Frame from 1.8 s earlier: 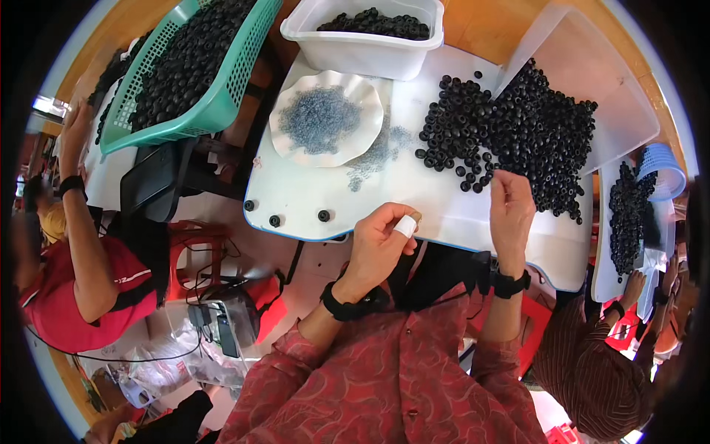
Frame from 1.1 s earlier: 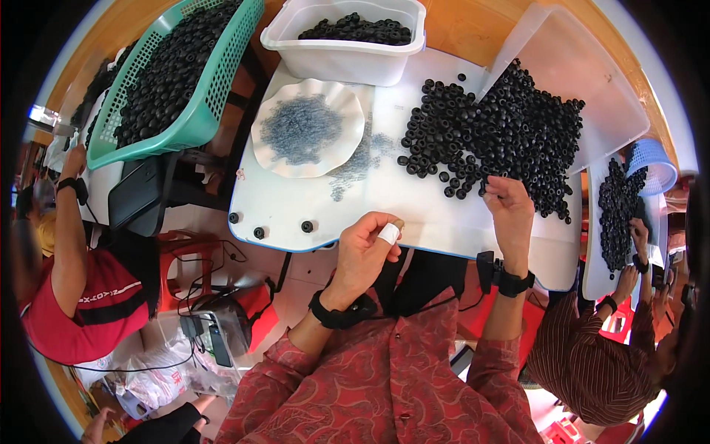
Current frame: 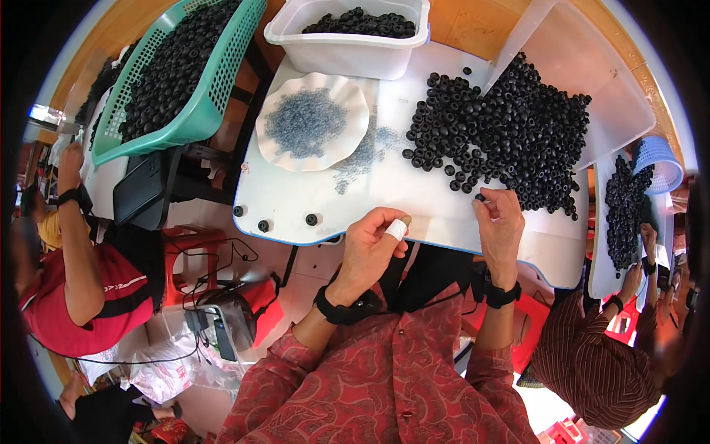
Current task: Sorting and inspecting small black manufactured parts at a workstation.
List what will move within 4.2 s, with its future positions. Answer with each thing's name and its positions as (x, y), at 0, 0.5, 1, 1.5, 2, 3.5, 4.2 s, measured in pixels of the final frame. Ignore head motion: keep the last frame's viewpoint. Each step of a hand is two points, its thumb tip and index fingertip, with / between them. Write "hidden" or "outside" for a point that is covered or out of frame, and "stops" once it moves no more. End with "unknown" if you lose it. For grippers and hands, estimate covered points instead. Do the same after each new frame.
small black round plastic part: (480, 198) (465, 214) (443, 228) (431, 231) (427, 237) stops
left hand: (401, 225)/(408, 219) (409, 224)/(418, 221) (415, 222)/(425, 222) (414, 225)/(423, 222) (412, 231)/(420, 223) (419, 238)/(428, 232) (417, 237)/(425, 232)
right hand: (480, 206)/(484, 193) (469, 220)/(466, 199) (454, 231)/(441, 219) (438, 236)/(431, 224) (434, 240)/(429, 226) (436, 246)/(432, 231) (432, 248)/(432, 227)

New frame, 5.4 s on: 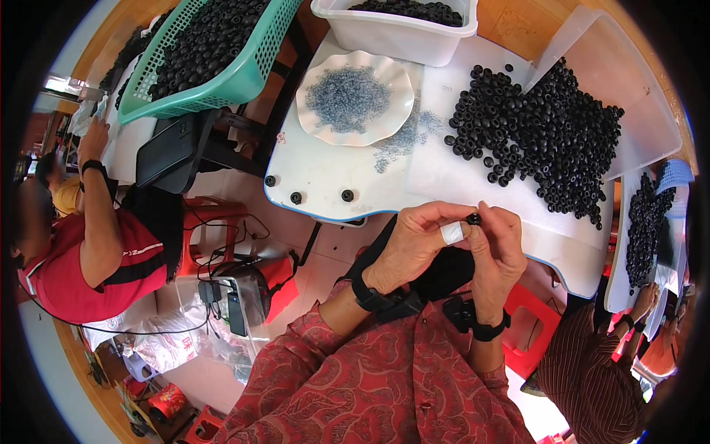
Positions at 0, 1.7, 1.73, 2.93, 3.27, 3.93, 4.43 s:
small black round plastic part: (473, 219) (465, 223) (466, 223) (462, 225) (463, 225) (459, 225) (456, 223)
left hand: (462, 229)/(470, 211) (459, 224)/(469, 212) (459, 224)/(468, 212) (456, 228)/(468, 217) (453, 223)/(469, 214) (449, 220)/(465, 213) (445, 219)/(462, 212)
right hand: (471, 228)/(479, 208) (477, 231)/(479, 223) (477, 231)/(479, 223) (470, 230)/(471, 227) (475, 227)/(474, 226) (474, 227)/(471, 225) (464, 231)/(466, 224)

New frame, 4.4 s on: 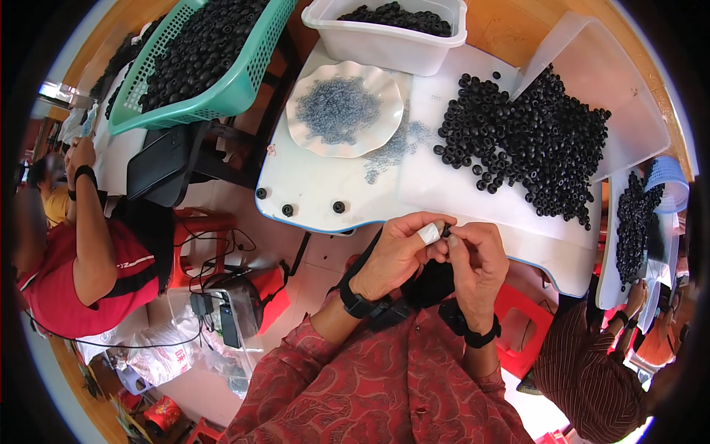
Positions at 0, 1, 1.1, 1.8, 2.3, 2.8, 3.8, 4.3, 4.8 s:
small black round plastic part: hidden hidden hidden hidden (500, 190) (492, 212) (468, 232) stops
right hand: (454, 239)/(456, 232) (510, 194)/(515, 181) (509, 195)/(513, 184) (502, 198)/(508, 191) (501, 198)/(505, 183) (496, 217)/(493, 204) (468, 239)/(469, 225) stops

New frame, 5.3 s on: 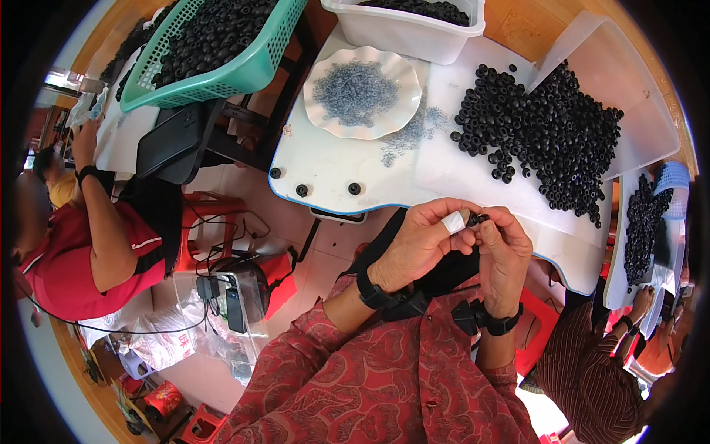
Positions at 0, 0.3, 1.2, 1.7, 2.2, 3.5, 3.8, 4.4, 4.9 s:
small black round plastic part: (484, 219) (484, 219) (481, 223) (467, 228) hidden hidden hidden hidden hidden
left hand: (460, 214)/(478, 209) (462, 214)/(477, 208) (462, 218)/(472, 211) (450, 224)/(457, 217) (428, 195)/(436, 189) (450, 206)/(450, 181) (448, 209)/(449, 186) stops
right hand: (488, 223)/(482, 213) (487, 224)/(483, 213) (479, 230)/(481, 220) (465, 233)/(468, 223) (444, 201)/(445, 197) (425, 194)/(427, 160) (424, 192)/(422, 171) (425, 195)/(426, 176) (424, 196)/(423, 179)

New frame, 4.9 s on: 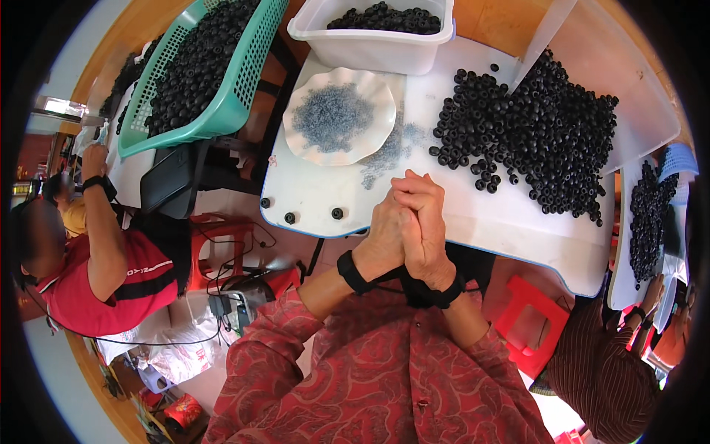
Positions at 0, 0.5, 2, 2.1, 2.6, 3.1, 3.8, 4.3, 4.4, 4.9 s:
left hand: (433, 219)/(435, 201) (417, 205)/(423, 187) (423, 208)/(426, 193) (427, 213)/(429, 197) (425, 220)/(423, 203) (425, 219)/(423, 202) (417, 206)/(427, 187) (413, 210)/(425, 185) (412, 209)/(425, 185) (420, 202)/(428, 187)
right hand: (403, 214)/(400, 197) (438, 204)/(437, 192) (417, 194)/(417, 180) (394, 202)/(393, 184) (388, 210)/(384, 203) (399, 207)/(392, 201) (444, 200)/(436, 191) (431, 210)/(428, 196) (430, 209)/(428, 195) (436, 208)/(436, 201)

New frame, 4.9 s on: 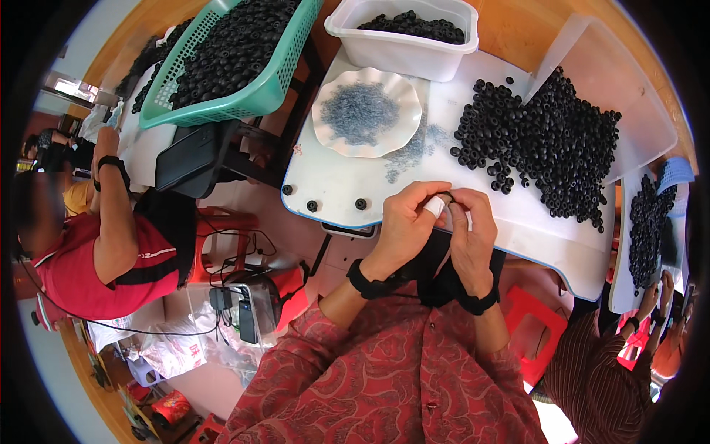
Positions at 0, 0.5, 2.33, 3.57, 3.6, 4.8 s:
small black round plastic part: (446, 199) (476, 229) (488, 269) (476, 267) stops
small black round plastic part: hidden (483, 233) (500, 274) (491, 272) (491, 272) (484, 268)
left hand: (439, 200)/(447, 186) (466, 230)/(480, 217) (474, 269)/(491, 256) (462, 265)/(478, 254) stops
right hand: (454, 206)/(455, 199) (483, 240)/(488, 228) (499, 281)/(502, 268) (490, 279)/(491, 269) (490, 279)/(491, 269) (484, 274)/(488, 267)

